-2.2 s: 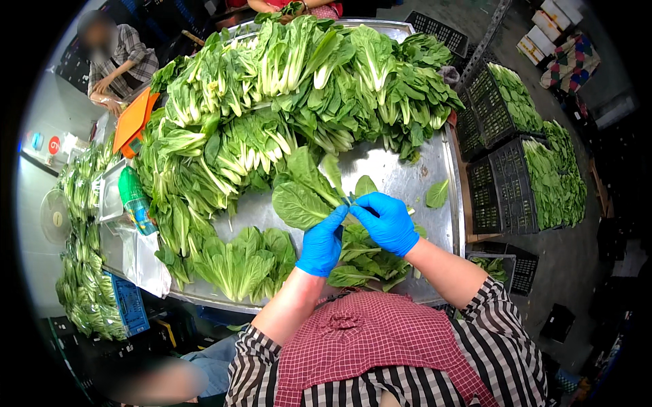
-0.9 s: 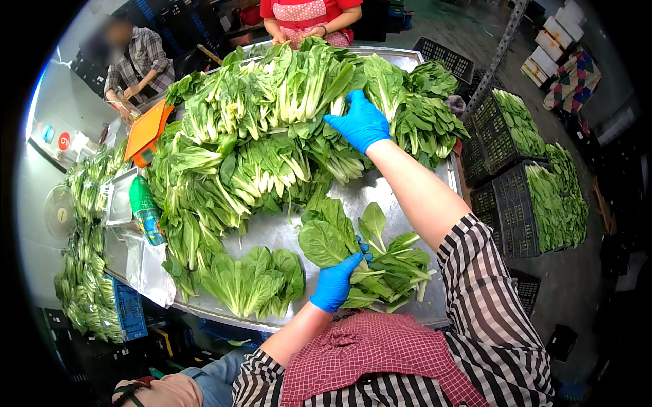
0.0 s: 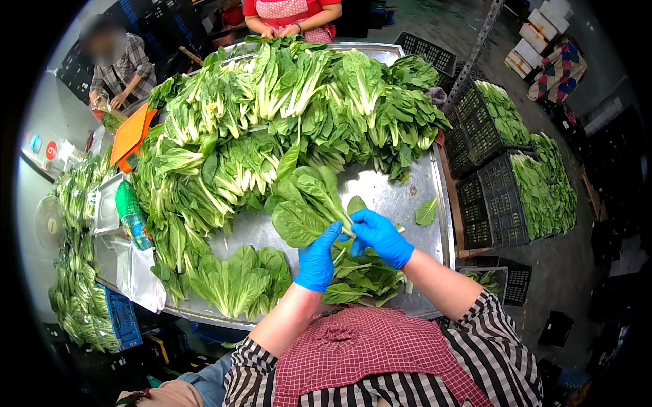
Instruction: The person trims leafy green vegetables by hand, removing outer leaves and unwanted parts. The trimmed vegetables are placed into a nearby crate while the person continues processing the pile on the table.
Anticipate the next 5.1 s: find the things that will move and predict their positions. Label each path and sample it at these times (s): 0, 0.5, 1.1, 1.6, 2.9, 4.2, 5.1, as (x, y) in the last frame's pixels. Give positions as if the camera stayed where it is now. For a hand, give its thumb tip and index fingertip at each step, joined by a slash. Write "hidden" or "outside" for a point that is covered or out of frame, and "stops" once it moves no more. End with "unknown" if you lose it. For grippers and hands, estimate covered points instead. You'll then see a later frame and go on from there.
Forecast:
bunch of bok choy: (306, 212) (313, 231) (321, 239) (293, 224) (284, 232) (266, 265) (194, 317)
broad-leaved bok choy head: (360, 81) (360, 81) (360, 79) (351, 124) (287, 226) hidden hidden
left hand: (334, 227)/(328, 213) (342, 248)/(335, 232) (346, 257)/(348, 241) (324, 236)/(328, 224) (306, 242)/(309, 229) (286, 285)/(280, 267) (212, 331)/(202, 318)
right hand: (354, 226)/(349, 224) (351, 237)/(352, 243) (367, 106)/(375, 111) (361, 171)/(366, 163) (371, 171)/(377, 163) (314, 280)/(310, 270) (229, 301)/(226, 295)

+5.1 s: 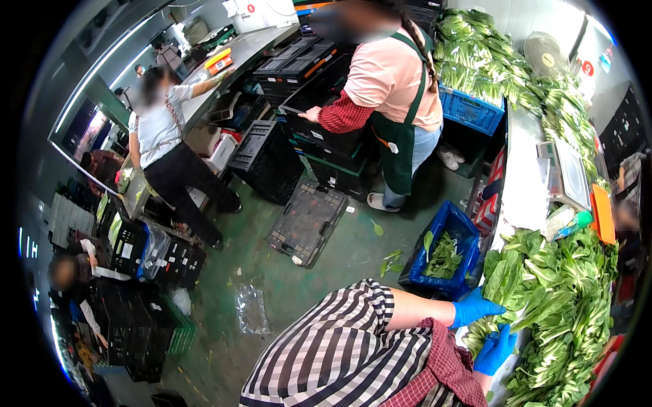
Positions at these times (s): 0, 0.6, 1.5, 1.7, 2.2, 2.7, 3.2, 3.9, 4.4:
bunch of bok choy: (509, 282) (516, 281) (505, 280) (499, 280) (502, 287) (511, 314) (506, 321) stops
bok choy outer leaf: hidden hidden (522, 328) (514, 345) (479, 393) outside hidden hidden hidden
left hand: (503, 310)/(507, 292) (506, 316)/(511, 291) (495, 311)/(498, 289) (492, 311)/(496, 292) (483, 321)/(487, 316) (489, 316)/(512, 290) (487, 307)/(503, 285) (509, 319)/(528, 303) outside
right hand: (506, 328)/(509, 325) (504, 324)/(506, 322) (491, 324)/(493, 321) (489, 327)/(490, 327) (464, 368)/(464, 371) outside outside outside outside

